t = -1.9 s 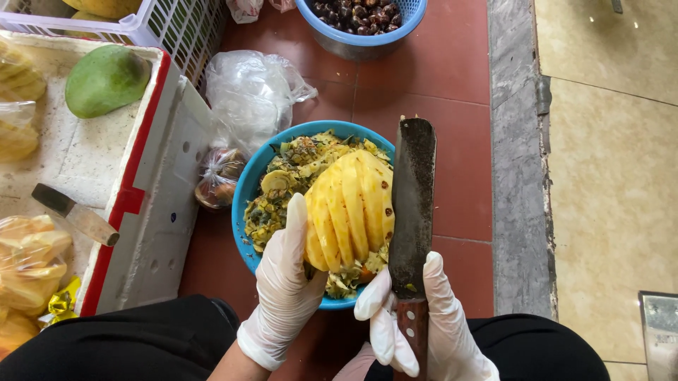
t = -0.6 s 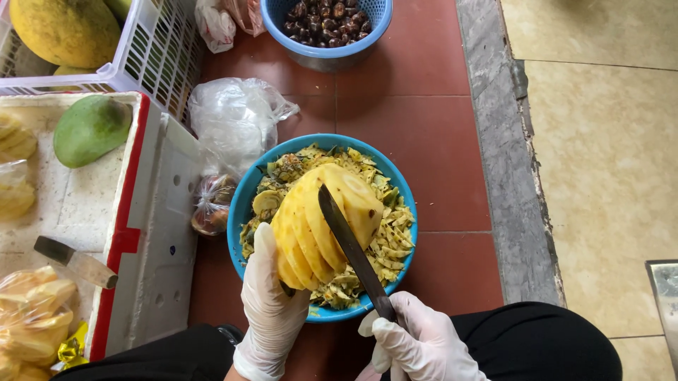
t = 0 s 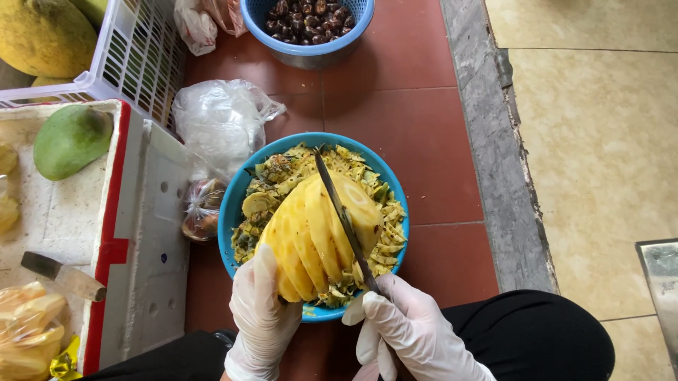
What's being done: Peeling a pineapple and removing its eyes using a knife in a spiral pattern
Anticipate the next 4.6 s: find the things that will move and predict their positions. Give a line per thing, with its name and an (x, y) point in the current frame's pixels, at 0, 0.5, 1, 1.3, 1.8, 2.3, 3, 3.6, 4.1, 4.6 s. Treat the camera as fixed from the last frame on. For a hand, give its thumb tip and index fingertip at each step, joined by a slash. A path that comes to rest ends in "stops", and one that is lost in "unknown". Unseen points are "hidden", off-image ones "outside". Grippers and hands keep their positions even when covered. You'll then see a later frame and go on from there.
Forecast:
peeled pineapple: (318, 235) (312, 232) (312, 235) (320, 235) (317, 233) (314, 236) (271, 218) (251, 217) (265, 215) (250, 216)
large dark-bladed knife with wooden handle: (358, 254) (400, 266) (388, 264) (403, 252) (376, 269) (388, 269) (353, 297) (332, 310) (311, 294) (336, 320)
left hand: (290, 278)/(262, 245) (285, 270)/(263, 246) (286, 270)/(269, 247) (288, 272)/(274, 248) (291, 268)/(276, 251) (285, 269)/(277, 246) (279, 264)/(211, 222) (260, 258)/(190, 227) (266, 264)/(194, 232) (257, 265)/(192, 226)
right hand: (371, 297)/(351, 319) (426, 285)/(373, 354) (414, 273)/(365, 354) (426, 267)/(380, 337) (387, 301)/(369, 328) (411, 288)/(361, 329) (364, 338)/(363, 328) (337, 348)/(348, 335) (314, 332)/(325, 324) (336, 342)/(328, 355)

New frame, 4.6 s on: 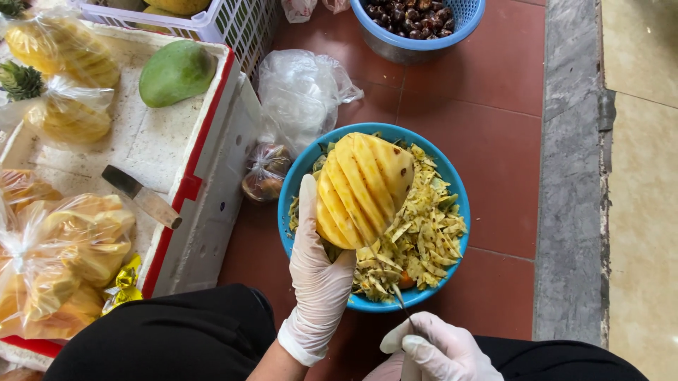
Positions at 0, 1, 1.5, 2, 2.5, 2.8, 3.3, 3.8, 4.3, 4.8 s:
peeled pineapple: (362, 190) (362, 190) (375, 196) (385, 202) (389, 203) (394, 203) (396, 207) (392, 210) (393, 211) (404, 218)
large dark-bladed knife with wooden handle: (408, 315) (479, 263) (426, 261) (433, 263) (432, 259) (429, 247) (428, 242) (456, 257) (454, 255) (454, 249)
left hand: (352, 239)/(309, 184) (364, 244)/(316, 181) (366, 270)/(345, 190) (376, 271)/(345, 182) (390, 257)/(345, 178) (388, 261)/(347, 178) (397, 261)/(347, 183) (381, 277)/(364, 187) (381, 276)/(368, 189) (378, 285)/(373, 192)
right hand: (408, 336)/(389, 346) (457, 279)/(429, 291) (430, 293)/(428, 293) (435, 291)/(440, 296) (428, 286)/(432, 295) (426, 277)/(425, 286) (422, 270)/(417, 275) (476, 279)/(417, 311) (468, 271)/(416, 306) (466, 262)/(417, 302)

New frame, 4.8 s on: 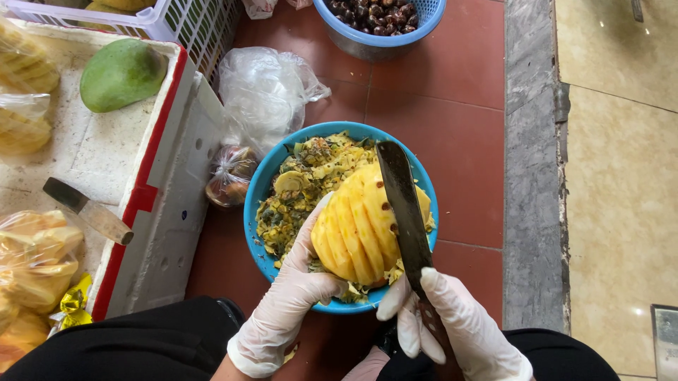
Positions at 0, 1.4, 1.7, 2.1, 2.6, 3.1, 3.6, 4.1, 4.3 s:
peeled pineapple: (366, 222) (359, 211) (361, 214) (362, 214) (368, 221) (381, 233) (368, 217) (365, 218) (361, 216)
large dark-bladed knife with wooden handle: (415, 252) (418, 253) (414, 258) (420, 253) (433, 260) (450, 248) (412, 267) (396, 266) (394, 260)
left hand: (341, 295)/(334, 197) (353, 261)/(306, 194) (362, 260)/(308, 198) (362, 265)/(312, 198) (366, 272)/(321, 203) (365, 282)/(338, 208) (358, 261)/(312, 201) (357, 264)/(305, 209) (352, 263)/(301, 214)
right hand: (427, 265)/(381, 309) (431, 276)/(372, 317) (422, 284)/(369, 307) (429, 283)/(374, 290) (452, 282)/(406, 267) (466, 245)/(405, 305) (415, 310)/(398, 316) (389, 306)/(387, 304) (387, 298)/(385, 301)

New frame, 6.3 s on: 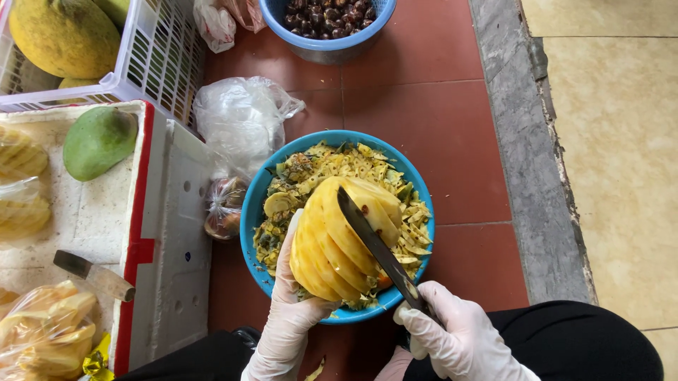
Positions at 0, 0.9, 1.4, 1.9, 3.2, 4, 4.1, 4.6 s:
peeled pineapple: hidden hidden hidden (360, 247) (326, 238) (288, 227) (282, 226) (257, 231)
large dark-bladed knife with wooden handle: (396, 275) (409, 267) (408, 264) (433, 253) (400, 227) (388, 225) (391, 229) (394, 244)
right hand: (402, 309)/(402, 312) (429, 284)/(385, 336) (427, 282)/(385, 335) (448, 256)/(405, 313) (401, 252)/(404, 257) (393, 253)/(391, 227) (388, 247)/(384, 216) (387, 243)/(363, 235)

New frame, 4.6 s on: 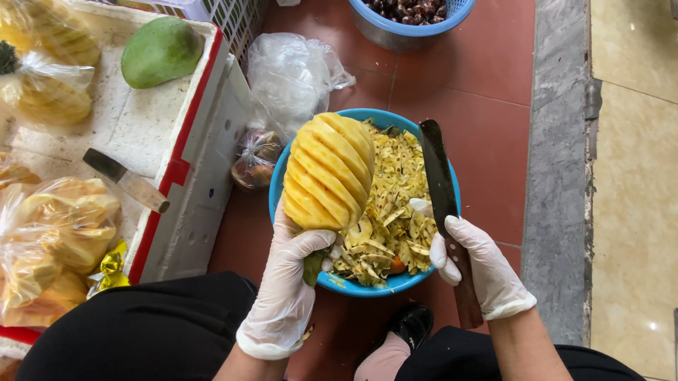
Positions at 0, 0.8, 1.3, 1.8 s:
peeled pineapple: (328, 173) (200, 118) (191, 116) (164, 118)
large dark-bladed knife with wooden handle: (448, 222) (418, 219) (321, 251) (321, 227)
left hand: (331, 240)/(309, 188) (195, 222)/(190, 134) (183, 214)/(185, 142) (153, 223)/(165, 150)
right hand: (446, 218)/(415, 209) (422, 212)/(395, 202) (323, 278)/(330, 228) (308, 249)/(317, 221)

